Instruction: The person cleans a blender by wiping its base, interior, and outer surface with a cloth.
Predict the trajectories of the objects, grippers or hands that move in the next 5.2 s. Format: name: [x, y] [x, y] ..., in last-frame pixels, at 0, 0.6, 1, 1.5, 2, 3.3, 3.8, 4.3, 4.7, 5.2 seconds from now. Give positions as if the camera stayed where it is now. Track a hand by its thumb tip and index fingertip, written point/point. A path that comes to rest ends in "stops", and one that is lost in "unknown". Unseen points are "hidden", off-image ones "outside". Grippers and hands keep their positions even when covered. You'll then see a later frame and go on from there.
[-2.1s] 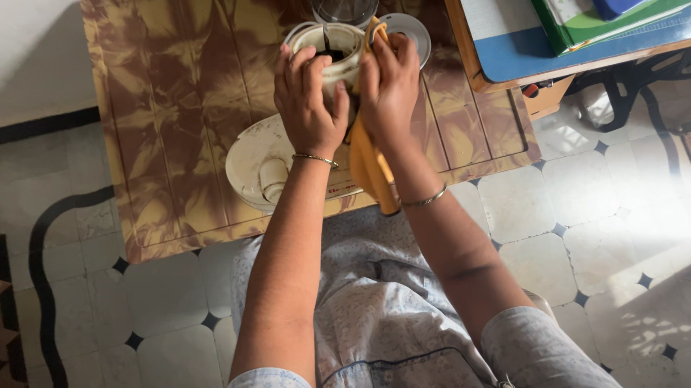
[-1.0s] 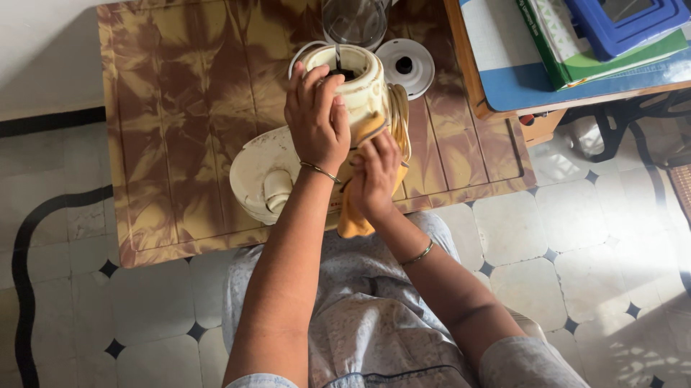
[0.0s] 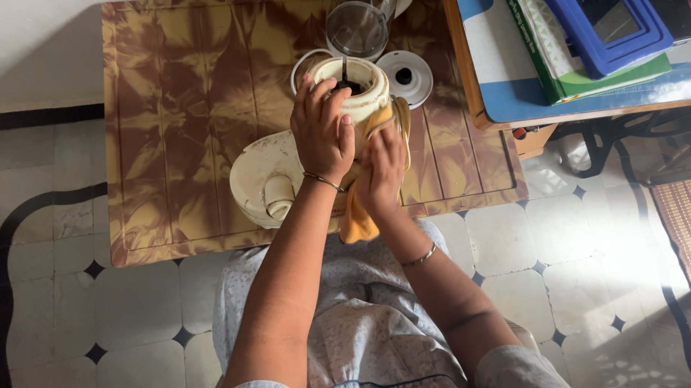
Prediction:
orange cloth: [369, 183] [360, 206] [358, 200] [352, 222] [417, 146] [371, 202] [358, 191] [347, 222] [348, 228] [355, 216]
left hand: [346, 114]/[346, 89] [345, 109]/[343, 84] [345, 108]/[342, 84] [350, 113]/[344, 89] [352, 119]/[348, 95] [339, 93]/[335, 70] [346, 93]/[337, 73] [344, 88]/[334, 67] stops
right hand: [369, 149]/[373, 129] [361, 169]/[374, 146] [359, 155]/[374, 130] [369, 186]/[389, 168] [391, 43]/[381, 47] [351, 166]/[358, 143] [367, 112]/[382, 86] [368, 168]/[386, 150] [359, 187]/[388, 165] [356, 163]/[382, 139]

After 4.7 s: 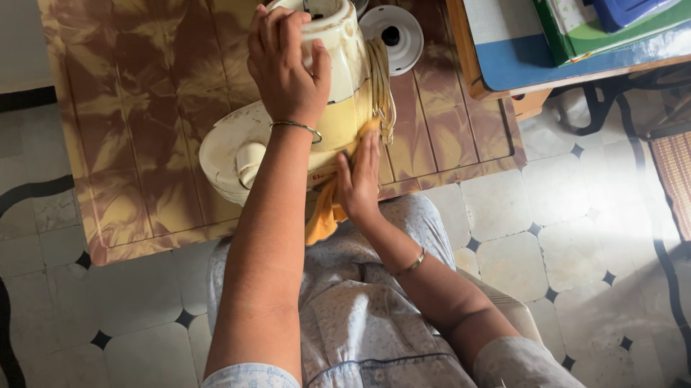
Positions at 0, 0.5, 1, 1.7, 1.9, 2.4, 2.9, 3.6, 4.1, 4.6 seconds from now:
orange cloth: [333, 199] [338, 187] [342, 167] [373, 153] [371, 165] [371, 145] [359, 146] [345, 150] [352, 132] [362, 175]
cream blender base: [306, 108] [308, 105] [304, 110] [300, 113] [299, 115] [307, 122] [305, 118] [310, 110] [306, 114] [312, 113]
left hand: [317, 46]/[304, 19] [318, 45]/[305, 18] [322, 56]/[309, 26] [318, 52]/[307, 24] [318, 52]/[307, 27] [310, 38]/[318, 24] [320, 47]/[318, 28] [310, 41]/[319, 31] [300, 32]/[309, 24] [343, 48]/[307, 36]
right hand: [342, 156]/[371, 131] [336, 130]/[363, 102] [329, 148]/[353, 122] [331, 122]/[335, 93] [342, 182]/[328, 167] [313, 122]/[309, 103] [326, 103]/[320, 73] [362, 26]/outside [334, 44]/[335, 12] [340, 169]/[360, 139]

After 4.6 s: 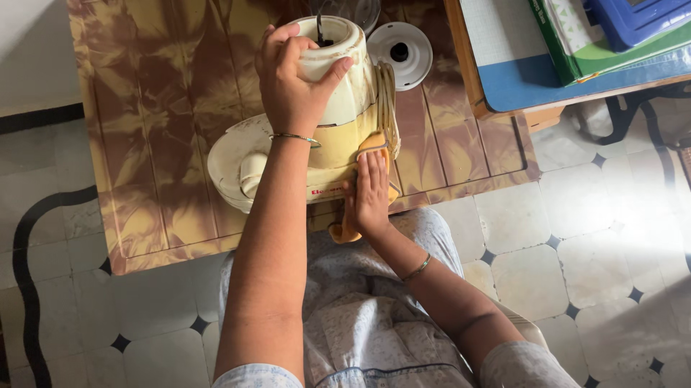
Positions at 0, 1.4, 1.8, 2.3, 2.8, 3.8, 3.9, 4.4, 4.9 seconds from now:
orange cloth: [367, 183] [390, 131] [382, 180] [382, 136] [383, 173] [339, 198] [334, 189] [312, 190] [321, 175]
cream blender base: [317, 124] [319, 125] [313, 126] [314, 128] [311, 158] [319, 156] [321, 157] [318, 151] [309, 152]
left hand: [347, 62]/[312, 52] [336, 56]/[310, 43] [339, 56]/[308, 41] [319, 66]/[319, 55] [345, 139]/[341, 122] [311, 116]/[306, 90] [307, 103]/[303, 82] [321, 151]/[302, 121] [312, 91]/[326, 94]
right hand: [345, 178]/[365, 149] [342, 110]/[340, 79] [351, 205]/[337, 190] [337, 130]/[328, 100] [411, 146]/[398, 119] [346, 115]/[344, 83] [347, 112]/[345, 82] [347, 105]/[345, 76] [343, 106]/[341, 75]

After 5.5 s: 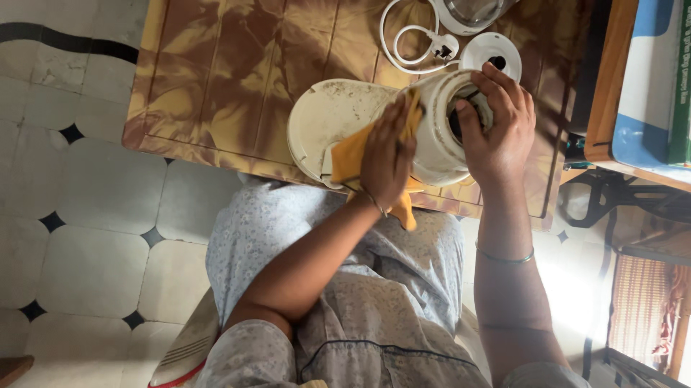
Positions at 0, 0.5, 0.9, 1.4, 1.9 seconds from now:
orange cloth: [367, 156] [361, 154] [376, 178] [374, 169] [382, 166]
cream blender base: [393, 129] [397, 131] [403, 138] [411, 140] [410, 134]
left hand: [413, 139]/[403, 98] [394, 131]/[386, 106] [401, 153]/[383, 123] [391, 101]/[397, 98] [383, 113]/[388, 92]

